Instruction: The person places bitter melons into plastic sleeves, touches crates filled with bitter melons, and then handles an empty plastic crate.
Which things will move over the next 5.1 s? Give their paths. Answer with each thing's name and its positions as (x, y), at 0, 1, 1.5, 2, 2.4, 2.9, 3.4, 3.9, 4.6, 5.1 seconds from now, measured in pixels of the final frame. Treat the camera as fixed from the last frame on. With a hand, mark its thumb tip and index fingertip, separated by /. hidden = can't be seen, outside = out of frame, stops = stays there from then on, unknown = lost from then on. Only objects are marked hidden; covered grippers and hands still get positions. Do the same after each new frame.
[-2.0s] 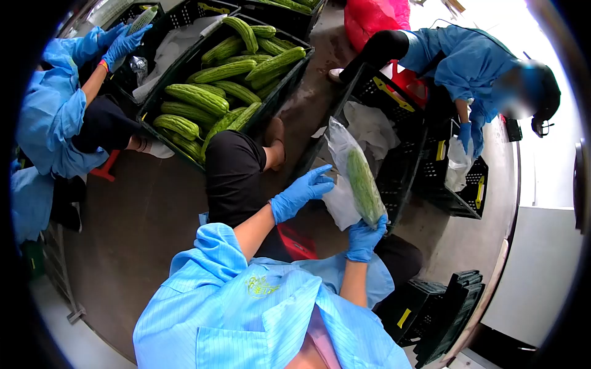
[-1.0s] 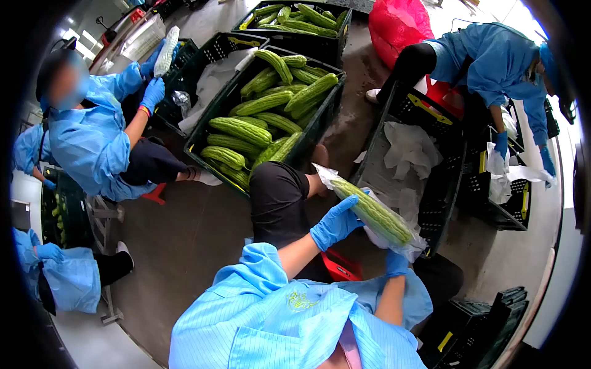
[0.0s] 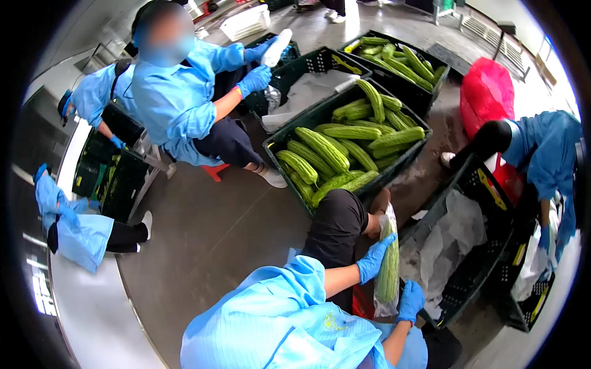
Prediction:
right hand: (408, 283)/(409, 284) (406, 285)/(407, 288) (406, 285)/(406, 289) (404, 285)/(404, 289) (404, 285)/(404, 289) (405, 285)/(405, 289) (405, 285)/(404, 289) (405, 286)/(404, 290) (406, 285)/(405, 290) (421, 294)/(419, 288)

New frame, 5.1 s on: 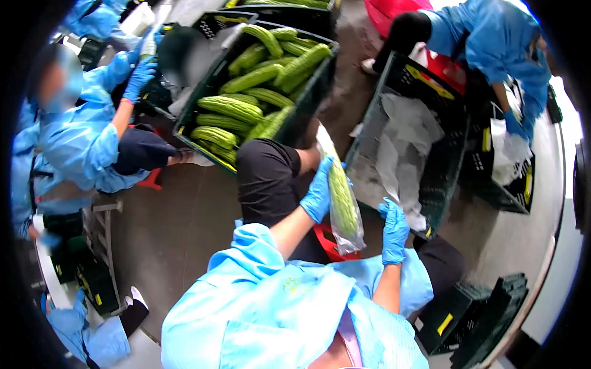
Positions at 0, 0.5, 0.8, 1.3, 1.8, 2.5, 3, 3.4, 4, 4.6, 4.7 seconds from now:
green bitter melon: (342, 198) (337, 186) (342, 183) (352, 183) (382, 214) (385, 245) (395, 251) (400, 254) (396, 263) stops
clear plastic sleeve: (342, 198) (336, 187) (341, 184) (349, 173) (388, 205) (389, 242) (469, 212) (458, 90) (354, 165) (391, 192) (391, 192)
left hand: (326, 157)/(344, 166) (313, 151)/(330, 157) (322, 152)/(337, 154) (331, 157)/(352, 153) (370, 231)/(392, 211) (405, 278)/(414, 272) (439, 240)/(456, 225) (446, 99)/(451, 73) (375, 183)/(367, 169) (426, 126)/(410, 47) (414, 75)/outside
right hand: (392, 207)/(387, 200) (377, 236)/(378, 232) (370, 231)/(368, 227) (376, 226)/(372, 215) (397, 220)/(381, 207) (385, 213)/(369, 202) (390, 216)/(375, 206) (397, 222)/(384, 211) (393, 228)/(383, 218) (394, 229)/(389, 236) (397, 229)/(389, 231)

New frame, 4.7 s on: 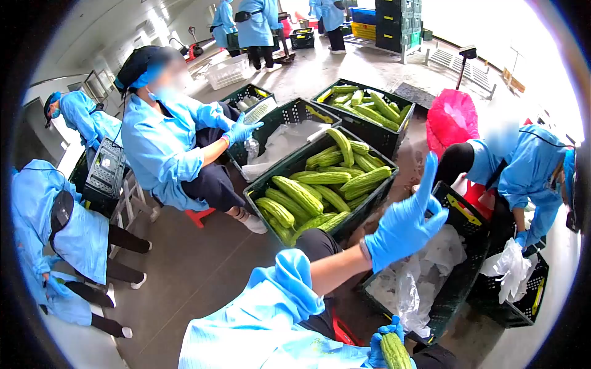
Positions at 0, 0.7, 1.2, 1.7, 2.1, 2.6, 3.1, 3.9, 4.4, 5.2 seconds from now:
green bitter melon: (395, 354) (395, 345) (394, 337) (379, 313) (365, 292) (371, 294) (377, 291) (372, 298) (371, 302) (377, 301)
left hand: (442, 214)/(427, 156) (378, 309)/(386, 295) (368, 325)/(371, 320) (381, 325)/(389, 306) (373, 284)/(377, 287) (380, 289)/(382, 287) (373, 255)/(389, 261) (364, 262)/(376, 266) (365, 266)/(372, 266) (381, 303)/(385, 295)
right hand: (404, 327)/(398, 327) (398, 321)/(389, 313) (393, 315)/(385, 309) (382, 323)/(378, 319) (377, 318)/(366, 315) (362, 319)/(369, 311) (382, 318)/(366, 312) (378, 319)/(369, 311) (383, 319)/(367, 313) (380, 317)/(375, 314)

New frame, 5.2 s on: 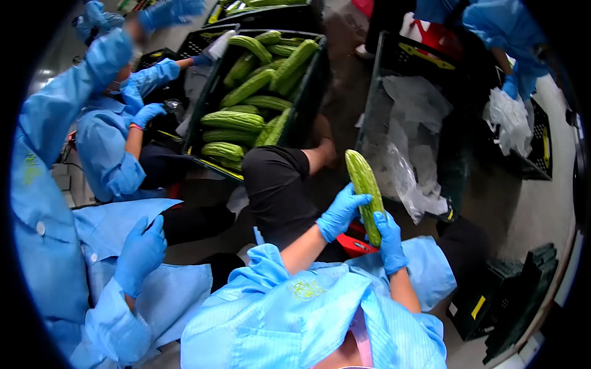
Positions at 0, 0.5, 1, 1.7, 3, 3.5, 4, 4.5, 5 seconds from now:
left hand: (370, 197)/(372, 184) (374, 198)/(374, 180) (373, 202)/(374, 179) (362, 178)/(366, 164) (341, 163)/(349, 151) (336, 162)/(346, 153) (333, 161)/(344, 155) (353, 170)/(365, 171) (373, 190)/(377, 185)
right hand: (378, 213)/(372, 210) (378, 213)/(372, 209) (372, 215)/(376, 207) (370, 216)/(377, 204) (370, 220)/(374, 205) (367, 221)/(373, 205) (366, 222)/(372, 206) (372, 218)/(379, 207) (370, 216)/(379, 199)

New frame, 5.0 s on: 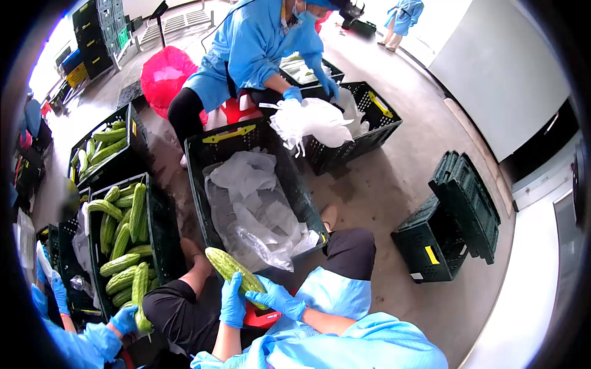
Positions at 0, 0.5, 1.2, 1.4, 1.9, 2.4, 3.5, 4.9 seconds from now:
green bitter melon: (236, 276) (241, 272) (238, 273) (239, 273) (220, 262) (127, 227) (119, 265) (119, 265)
left hand: (237, 276)/(240, 270) (242, 277)/(250, 272) (243, 282)/(245, 270) (246, 285)/(251, 271) (214, 262)/(223, 253) (116, 228)/(116, 222) (149, 289)/(138, 284) (138, 277)/(115, 275)
right hand: (249, 295)/(250, 277) (256, 286)/(252, 277) (254, 286)/(251, 274) (255, 283)/(252, 275) (251, 277)/(247, 267) (259, 256)/(269, 258) stops

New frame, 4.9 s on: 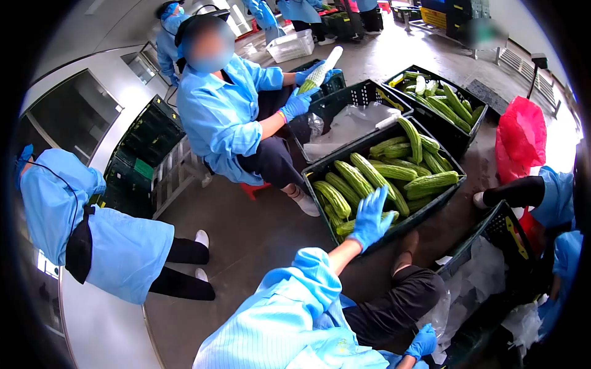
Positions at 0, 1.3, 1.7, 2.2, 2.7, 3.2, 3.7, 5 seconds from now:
left hand: (391, 217)/(383, 191) (381, 240)/(376, 239) (385, 241)/(376, 238) (386, 241)/(377, 238) (386, 241)/(377, 238) (387, 245)/(377, 231) (380, 229)/(372, 225) (381, 230)/(372, 241)

